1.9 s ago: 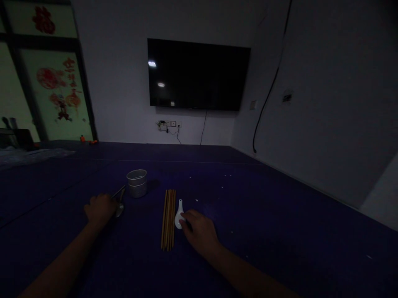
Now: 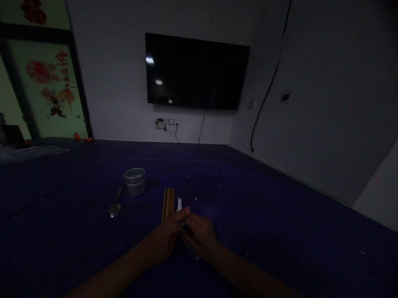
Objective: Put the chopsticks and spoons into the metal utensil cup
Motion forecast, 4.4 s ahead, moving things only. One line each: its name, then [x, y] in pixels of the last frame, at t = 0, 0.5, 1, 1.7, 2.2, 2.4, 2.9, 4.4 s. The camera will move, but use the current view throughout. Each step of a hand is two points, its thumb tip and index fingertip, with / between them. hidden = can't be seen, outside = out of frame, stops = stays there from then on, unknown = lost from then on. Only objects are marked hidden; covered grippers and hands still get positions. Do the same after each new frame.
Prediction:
small metal spoon: [188, 244] [183, 245] [168, 235] [191, 202] [190, 210] [190, 210] [187, 212] [184, 207]
white ceramic spoon: [180, 206] [180, 206] [180, 206] [180, 206] [181, 216] [180, 216] [178, 214] [178, 213]
bunch of wooden chopsticks: [169, 209] [169, 209] [169, 209] [169, 209] [169, 209] [170, 218] [168, 216] [165, 217]
left hand: [179, 231]/[190, 214] [178, 231]/[188, 215] [176, 226]/[183, 215] [176, 226]/[184, 215] [176, 229]/[183, 215] [174, 228]/[183, 215] [169, 227]/[181, 213] [170, 221]/[179, 212]
right hand: [181, 228]/[177, 226] [181, 229]/[177, 229] [185, 220]/[177, 224] [193, 210]/[189, 214] [190, 215]/[186, 221] [190, 214]/[187, 218] [188, 215]/[182, 216] [182, 221]/[178, 215]

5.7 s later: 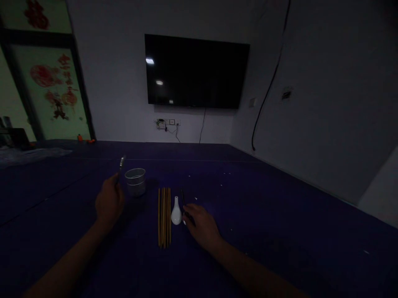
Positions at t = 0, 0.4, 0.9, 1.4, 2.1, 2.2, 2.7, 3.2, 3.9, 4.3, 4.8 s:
large metal spoon: [119, 172] [191, 214] [200, 212] [199, 202] [193, 218] [193, 218] [194, 212] stops
left hand: [119, 185]/[118, 175] [176, 224]/[187, 211] [172, 216]/[179, 202] [167, 212]/[169, 208] [167, 214]/[170, 210] [167, 214]/[170, 209] [166, 214]/[169, 210] [167, 214]/[170, 211] [162, 204]/[163, 197] [142, 192]/[140, 178] [138, 190]/[138, 186]
right hand: [186, 217]/[181, 209] [183, 218]/[176, 212] [196, 211]/[185, 210] [200, 200]/[197, 211] [194, 207]/[191, 207] [192, 210]/[189, 210] [194, 212]/[190, 215] [190, 209]/[187, 214] [192, 208]/[186, 208] [188, 210]/[182, 212] [188, 210]/[183, 213]

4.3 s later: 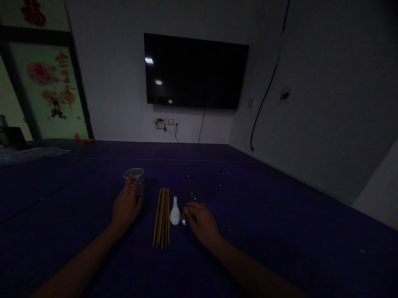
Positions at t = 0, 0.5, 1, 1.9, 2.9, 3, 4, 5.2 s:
metal utensil cup: [134, 181] [131, 182] [165, 196] [183, 215] [212, 193] stops
left hand: [141, 193]/[138, 178] [137, 190]/[137, 186] [161, 211]/[166, 208] [172, 228]/[178, 224] [164, 209]/[164, 216] [163, 209]/[163, 215] [160, 204]/[157, 216] [160, 213]/[160, 220]
right hand: [186, 211]/[181, 212] [187, 211]/[182, 213] [184, 217]/[183, 200] [186, 225]/[188, 196] [205, 197]/[217, 186] [205, 197]/[226, 183] [193, 224]/[186, 231] [195, 227]/[186, 231]

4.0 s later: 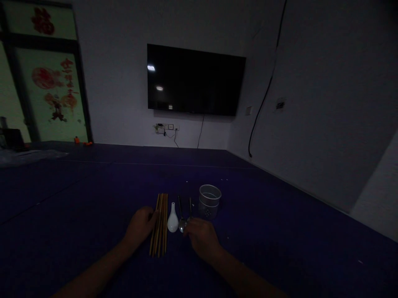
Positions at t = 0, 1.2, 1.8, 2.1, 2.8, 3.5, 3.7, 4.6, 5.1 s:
left hand: [157, 210]/[154, 223] [158, 220]/[157, 227] stops
right hand: [191, 232]/[183, 238] [192, 235]/[183, 239] [192, 235]/[182, 240] [191, 238]/[181, 243] [192, 237]/[182, 242] [191, 237]/[181, 242] [192, 238]/[182, 242] stops

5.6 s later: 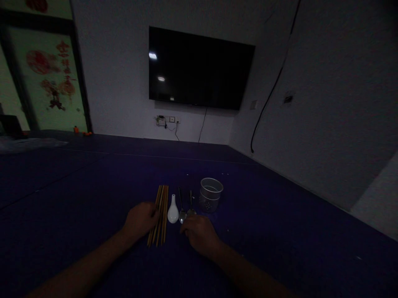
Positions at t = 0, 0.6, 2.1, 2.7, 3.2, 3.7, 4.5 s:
left hand: [157, 212]/[154, 219] [157, 212]/[154, 218] [155, 210]/[149, 215] [154, 211]/[150, 214] [153, 212]/[150, 214] [150, 212]/[149, 217] [150, 209]/[146, 214]

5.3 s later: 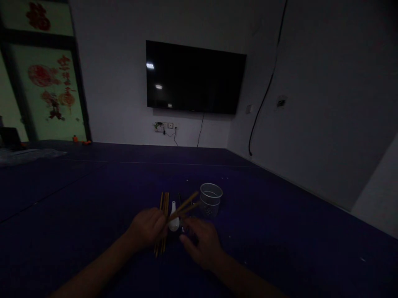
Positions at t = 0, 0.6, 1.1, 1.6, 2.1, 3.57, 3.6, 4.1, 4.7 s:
pair of wooden chopsticks: [172, 218] [191, 236] [204, 245] [240, 189] [226, 185] stops
left hand: [165, 222]/[162, 226] [173, 229]/[174, 227] [171, 225]/[176, 218] [167, 213]/[163, 219] [165, 216]/[160, 223] [162, 216]/[158, 224] stops
right hand: [182, 236]/[178, 219] [188, 239]/[176, 235] [188, 238]/[178, 231] [235, 186]/[226, 189] [223, 185]/[217, 190] [184, 227]/[179, 228] [184, 227]/[179, 228] [183, 228]/[179, 232] [183, 229]/[179, 233]

